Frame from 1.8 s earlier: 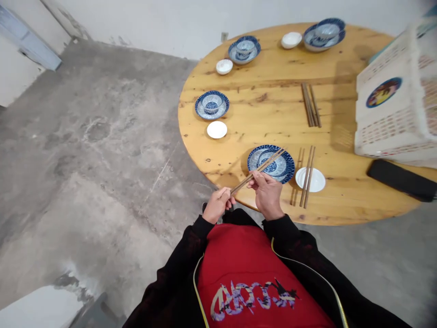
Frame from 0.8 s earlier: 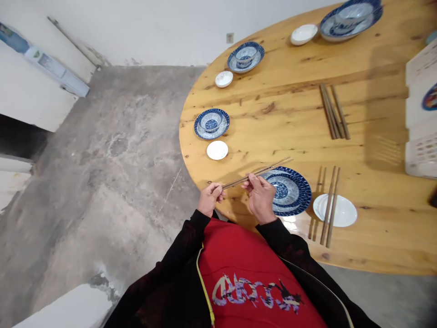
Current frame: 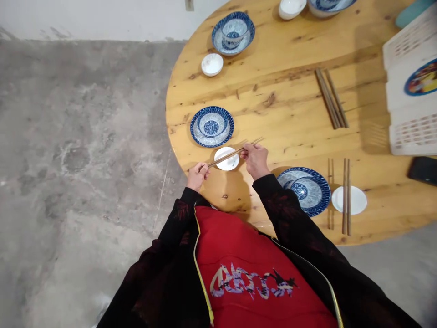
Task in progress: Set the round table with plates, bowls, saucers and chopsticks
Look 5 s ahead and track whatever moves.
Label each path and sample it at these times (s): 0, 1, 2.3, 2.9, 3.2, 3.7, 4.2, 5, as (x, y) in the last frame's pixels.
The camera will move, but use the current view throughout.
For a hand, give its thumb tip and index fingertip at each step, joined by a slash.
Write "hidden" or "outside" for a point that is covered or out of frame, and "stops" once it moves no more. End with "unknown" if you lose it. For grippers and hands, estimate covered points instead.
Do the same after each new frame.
pair of wooden chopsticks: (328, 98) (328, 98) (328, 98) (328, 98) (328, 98) (321, 91) (308, 100) (288, 115)
left hand: (210, 164)/(208, 169) (207, 163)/(205, 170) (242, 171)/(243, 174) (235, 167)/(234, 170) (235, 167)/(233, 171) (235, 168)/(233, 172) (231, 171)/(233, 173) (210, 176)/(216, 178)

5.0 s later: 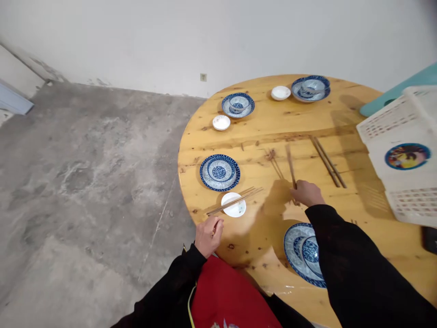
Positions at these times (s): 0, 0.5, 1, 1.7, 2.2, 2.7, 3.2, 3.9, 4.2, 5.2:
pair of wooden chopsticks: (292, 168) (326, 235) (305, 242) (184, 210) (166, 179) (185, 137) (212, 129) (226, 116) stops
left hand: (220, 222)/(225, 225) (225, 235)/(230, 236) (223, 261)/(227, 260) (151, 220)/(158, 224) (140, 184)/(147, 193) (161, 135)/(158, 146) (191, 119)/(185, 123) (208, 110)/(204, 113) (207, 112)/(203, 114) (207, 111)/(202, 117)
right hand: (292, 188)/(293, 189) (277, 224)/(277, 226) (266, 239)/(260, 241) (153, 215)/(160, 216) (143, 176)/(148, 183) (178, 130)/(178, 137) (221, 128)/(220, 136) (238, 121)/(237, 123) (238, 120)/(237, 123) (243, 121)/(239, 124)

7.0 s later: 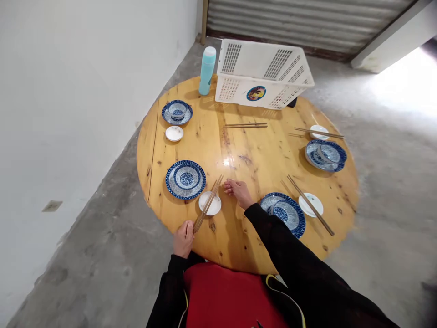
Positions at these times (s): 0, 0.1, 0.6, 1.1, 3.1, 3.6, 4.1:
pair of wooden chopsticks: (246, 126) (246, 126) (246, 126) (247, 127) (245, 151) (263, 165) (161, 231)
left hand: (191, 221)/(194, 230) (185, 219)/(190, 226) (178, 214)/(183, 217) (178, 214)/(182, 218) (181, 212)/(181, 217) (179, 214)/(182, 220) (124, 258)/(134, 259)
right hand: (224, 177)/(226, 184) (229, 174)/(231, 179) (244, 146)/(243, 143) (241, 131)/(241, 124) (248, 148)/(245, 147) (252, 169)/(252, 170) (133, 246)/(147, 240)

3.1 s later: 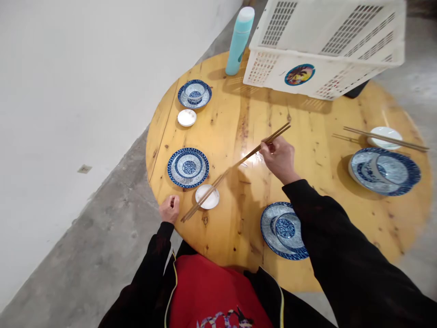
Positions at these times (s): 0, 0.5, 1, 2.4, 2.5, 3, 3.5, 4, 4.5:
pair of wooden chopsticks: (261, 147) (264, 169) (136, 215) (158, 126) (162, 123) (170, 125) (171, 128) (169, 120) (177, 111)
left hand: (176, 197)/(177, 201) (172, 198)/(175, 204) (117, 223)/(127, 226) (139, 120)/(139, 126) (144, 116)/(144, 122) (178, 115)/(173, 119) (182, 121)/(177, 123) (177, 112)/(170, 118) (162, 106)/(159, 112)
right hand: (262, 143)/(260, 142) (251, 168)/(253, 170) (119, 217)/(135, 215) (172, 126)/(174, 132) (178, 124)/(178, 130) (184, 124)/(183, 130) (183, 129)/(182, 134) (183, 121)/(183, 127) (194, 114)/(194, 117)

